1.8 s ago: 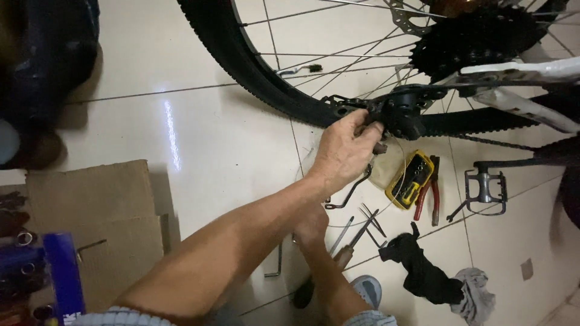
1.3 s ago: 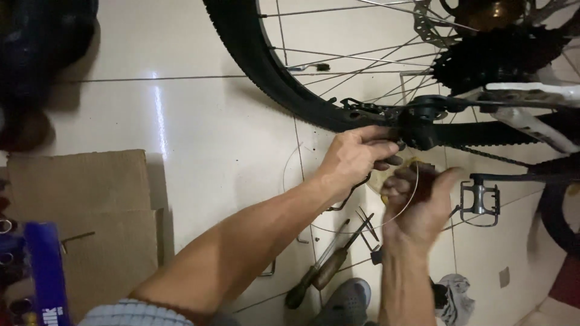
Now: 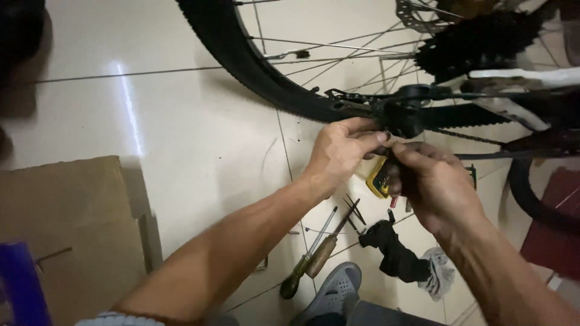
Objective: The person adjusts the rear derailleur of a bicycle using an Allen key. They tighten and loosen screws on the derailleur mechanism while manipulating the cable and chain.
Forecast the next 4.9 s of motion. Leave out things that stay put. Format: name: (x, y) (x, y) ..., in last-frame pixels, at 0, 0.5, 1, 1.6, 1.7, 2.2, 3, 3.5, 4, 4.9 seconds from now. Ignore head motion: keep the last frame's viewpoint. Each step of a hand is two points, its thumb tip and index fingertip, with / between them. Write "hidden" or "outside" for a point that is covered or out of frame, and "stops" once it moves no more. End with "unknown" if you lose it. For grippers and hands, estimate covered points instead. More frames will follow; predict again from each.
bent silver socket wrench with hex end: (292, 232) (292, 232) (292, 232) (292, 232) (292, 232) (292, 232) (292, 232) (293, 200) (317, 210) (348, 173)
thin steel shift cable: (395, 149) (407, 162) (414, 163) (397, 151) (394, 152) (392, 149) (383, 149) (378, 149) (377, 150) hidden
left hand: (387, 136)/(386, 124) (394, 139)/(382, 129) (397, 141)/(382, 137) (404, 145)/(383, 133) (404, 144)/(381, 131) (394, 140)/(375, 133) (401, 159)/(380, 133) (405, 141)/(375, 124) (401, 140)/(378, 126) (385, 139)/(379, 137)
right hand: (396, 150)/(388, 155) (399, 149)/(393, 148) (408, 149)/(401, 147) (400, 145)/(396, 148) (396, 147)/(392, 149) (396, 149)/(390, 151) (311, 217)/(315, 209) (303, 206)/(302, 194) (332, 201)/(325, 189) (372, 159)/(366, 150)

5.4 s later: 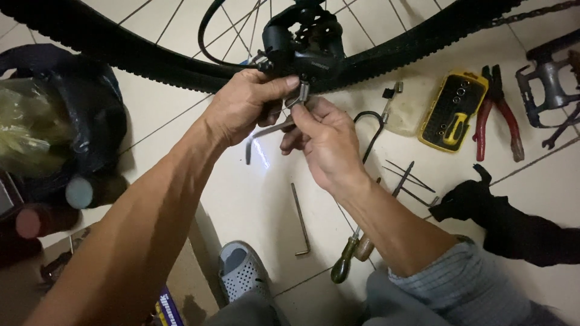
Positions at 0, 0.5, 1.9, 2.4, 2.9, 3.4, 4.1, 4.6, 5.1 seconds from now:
bent silver socket wrench with hex end: (277, 128) (273, 120) (265, 116) (268, 115) (274, 112) (301, 103) (293, 95) (300, 106) (285, 109)
thin steel shift cable: hidden hidden (288, 102) (292, 97) (294, 105) (307, 115) (328, 131) stops
left hand: (299, 83)/(292, 90) (296, 86)/(283, 96) (304, 87)/(291, 88) (244, 89)/(282, 91) (267, 123)/(275, 103) (280, 95)/(289, 98) (318, 94)/(311, 78) (309, 89)/(311, 79) (304, 85)/(308, 74)
right hand: (293, 106)/(291, 109) (295, 104)/(295, 102) (292, 106)/(297, 97) (278, 112)/(294, 97) (281, 110)/(297, 98) (291, 106)/(305, 97) (303, 96)/(309, 98) (298, 122)/(305, 113) (297, 113)/(306, 106)

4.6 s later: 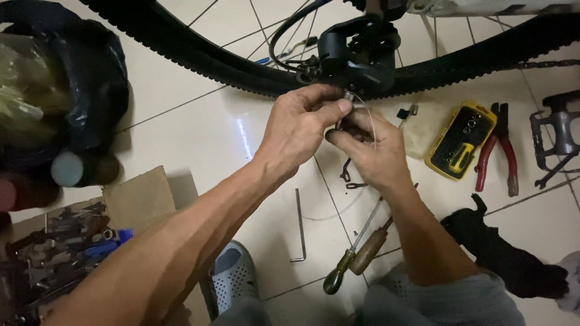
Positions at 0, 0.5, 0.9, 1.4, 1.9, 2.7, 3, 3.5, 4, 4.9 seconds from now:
bent silver socket wrench with hex end: (343, 118) (338, 121) (338, 119) (330, 120) (325, 121) (318, 150) (317, 182) (331, 196) stops
thin steel shift cable: (374, 149) (374, 149) (374, 149) (374, 149) (374, 149) (374, 149) (374, 149) (374, 149) (349, 120) (342, 109)
left hand: (350, 101)/(348, 91) (346, 97)/(346, 85) (349, 99)/(345, 87) (351, 100)/(345, 86) (342, 97)/(341, 85) (344, 97)/(347, 90) (345, 95)/(348, 91) (336, 92)/(340, 87) (337, 88)/(343, 87) (342, 93)/(345, 86)
right hand: (325, 131)/(334, 124) (332, 124)/(342, 118) (332, 124)/(337, 113) (329, 127)/(331, 125) (326, 127)/(338, 131) (316, 154)/(319, 152) (316, 191)/(321, 192) (338, 164)/(345, 165) (352, 113)/(346, 109) (348, 108)/(340, 100)

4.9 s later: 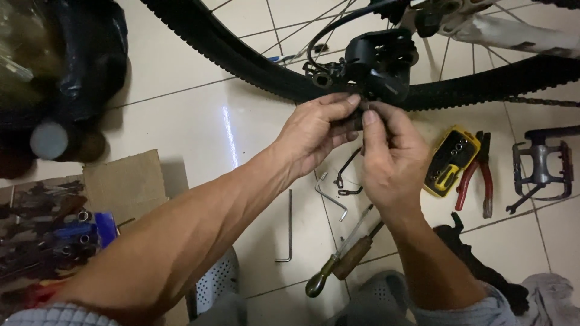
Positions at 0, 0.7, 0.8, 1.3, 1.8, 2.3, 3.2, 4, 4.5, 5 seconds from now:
thin steel shift cable: (367, 113) (378, 117) (377, 118) (373, 115) (375, 116) (378, 113) (369, 110) (369, 108) (362, 118) (381, 119)
right hand: (370, 113)/(362, 105) (379, 123)/(373, 116) (380, 123)/(371, 117) (378, 117)/(370, 105) (377, 118)/(371, 111) (381, 116)/(373, 110) (372, 112)/(366, 105) (374, 111)/(369, 103) (364, 126)/(361, 117) (381, 113)/(376, 111)

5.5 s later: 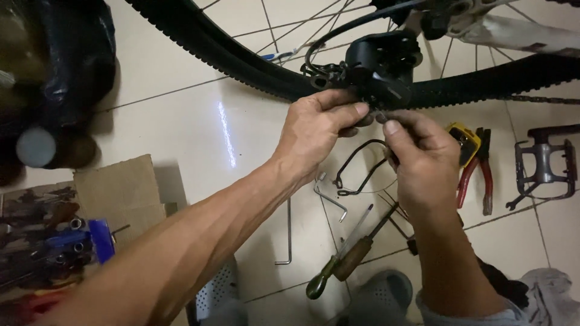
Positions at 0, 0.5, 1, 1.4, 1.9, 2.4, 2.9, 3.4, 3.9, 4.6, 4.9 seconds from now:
right hand: (388, 120)/(384, 115) (388, 117)/(389, 108) (387, 115)/(387, 107) (389, 117)/(388, 117) (390, 115)/(390, 110) (380, 113)/(381, 110) (375, 111)/(374, 101) (372, 107)/(368, 90) (391, 118)/(391, 104) (396, 113)/(402, 104) (389, 113)/(400, 104)

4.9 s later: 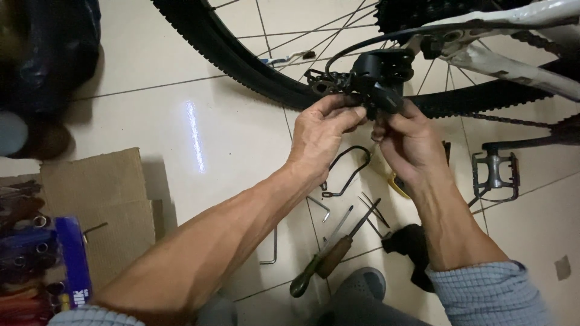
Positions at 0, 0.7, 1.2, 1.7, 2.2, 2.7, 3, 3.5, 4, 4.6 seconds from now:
thin steel shift cable: (381, 138) (370, 151) (371, 152) (369, 152) (363, 142) (267, 141) (267, 142) stops
left hand: (366, 111)/(358, 97) (365, 112)/(348, 95) (368, 112)/(352, 94) (366, 105)/(362, 103) (362, 105)/(361, 100) (363, 102)/(359, 97) (361, 102)/(361, 101) (358, 106)/(361, 103) stops
right hand: (381, 120)/(392, 113) (374, 119)/(379, 103) (380, 122)/(384, 106) (375, 121)/(378, 103) (365, 125)/(373, 122) (359, 112)/(362, 115) (358, 111)/(363, 115) (359, 109)/(364, 120) stops

